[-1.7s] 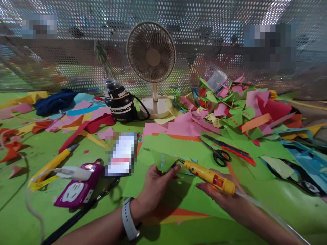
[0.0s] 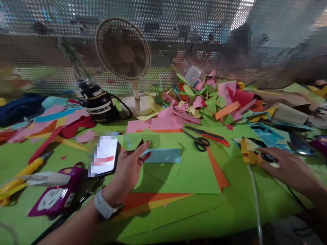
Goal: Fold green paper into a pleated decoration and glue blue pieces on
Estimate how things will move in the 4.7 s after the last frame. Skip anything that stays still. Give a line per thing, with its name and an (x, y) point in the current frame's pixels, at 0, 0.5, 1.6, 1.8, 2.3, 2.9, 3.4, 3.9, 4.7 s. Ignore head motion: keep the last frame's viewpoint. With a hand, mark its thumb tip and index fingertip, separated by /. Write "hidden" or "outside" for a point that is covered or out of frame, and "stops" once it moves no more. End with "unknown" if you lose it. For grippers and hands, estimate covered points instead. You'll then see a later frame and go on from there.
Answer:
folded green paper: (141, 142) (134, 140) (149, 144) (156, 151) (156, 154) (157, 153) (156, 156) stops
yellow hot glue gun: (250, 154) (241, 151) stops
tiny blue paper piece: hidden hidden (172, 136) (163, 140) (159, 146) (160, 146) (165, 155) stops
left hand: (150, 143)/(144, 142) (144, 139)/(139, 137) (155, 146)/(152, 147) (163, 153)/(160, 152) (164, 156)/(164, 152) (166, 158)/(166, 153) (165, 158)/(166, 155) (165, 158)/(165, 157) (164, 157)/(162, 161)
right hand: (257, 158)/(255, 150) (168, 162)/(163, 148) (182, 133)/(170, 136) (177, 139)/(165, 142) (170, 154)/(159, 147) (171, 160)/(161, 148) (169, 157)/(166, 155) (169, 156)/(166, 154) (167, 154)/(165, 154)

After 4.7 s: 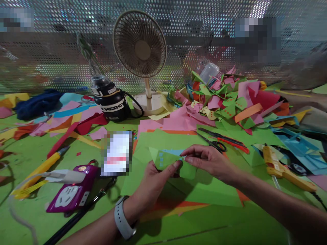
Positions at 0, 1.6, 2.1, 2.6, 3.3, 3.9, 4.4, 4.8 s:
folded green paper: (175, 163) (168, 154) stops
yellow hot glue gun: (276, 167) hidden hidden (255, 152) (206, 154) stops
tiny blue paper piece: (181, 159) (174, 151) hidden hidden hidden hidden hidden hidden
left hand: (182, 163)/(179, 168) (180, 160)/(177, 169) stops

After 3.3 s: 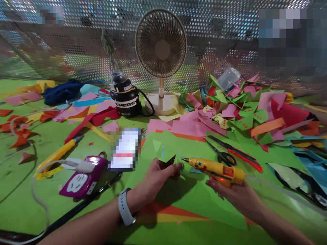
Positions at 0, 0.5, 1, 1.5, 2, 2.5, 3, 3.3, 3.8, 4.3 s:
folded green paper: (173, 158) (173, 158) (173, 158) (173, 158) (173, 157) (170, 160) (163, 147) (163, 148) (155, 143) (152, 141)
yellow hot glue gun: (216, 169) (215, 169) (215, 169) (214, 169) (215, 170) (240, 178) (265, 185) (285, 189) (286, 191) (287, 192)
left hand: (183, 165)/(178, 176) (184, 167)/(180, 174) (184, 167)/(180, 176) (185, 168)/(180, 175) (185, 168)/(181, 173) (182, 168)/(183, 167) (176, 155)/(173, 157) (175, 154)/(173, 157) (167, 146)/(167, 147) (164, 143)/(163, 145)
right hand: (206, 180)/(209, 185) (204, 179)/(204, 182) (205, 179)/(207, 186) (205, 179)/(204, 183) (205, 180)/(202, 179) unknown

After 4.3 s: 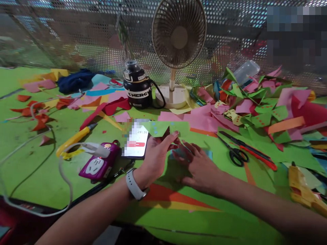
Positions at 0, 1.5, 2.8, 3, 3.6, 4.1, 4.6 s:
folded green paper: (168, 131) (185, 144) (192, 155) (193, 156) (193, 158) (192, 159) (190, 159)
left hand: (180, 134)/(179, 135) (194, 151)/(190, 160) (209, 170)/(206, 170) (210, 170)/(208, 166) (208, 170)/(202, 168) (206, 172)/(199, 171) (204, 172)/(203, 170)
right hand: (174, 182)/(171, 153) (227, 157)/(209, 151) (207, 163)/(199, 158) (206, 163)/(199, 158) (208, 163)/(209, 158) (210, 168)/(208, 169) (208, 170)/(206, 169)

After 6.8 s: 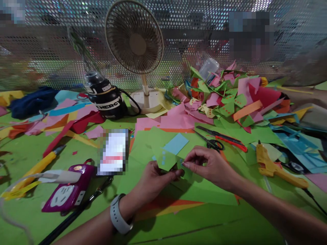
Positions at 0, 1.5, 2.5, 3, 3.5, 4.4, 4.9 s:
folded green paper: (173, 162) (175, 159) (173, 156) (171, 154) (167, 152) (163, 150) (163, 151)
yellow hot glue gun: (269, 164) (269, 164) (269, 164) (267, 164) (275, 156) (207, 164) (208, 164)
tiny blue paper piece: (181, 163) (182, 159) (179, 155) (178, 153) (174, 150) stops
left hand: (183, 173)/(180, 174) (185, 171)/(179, 174) (183, 168)/(180, 172) (182, 167)/(180, 171) (180, 162)/(179, 167) stops
right hand: (184, 164)/(186, 166) (186, 153)/(183, 149) outside/(309, 142) (272, 173)/(267, 160) (247, 160)/(241, 166) (195, 173)/(196, 171) (196, 172)/(194, 170)

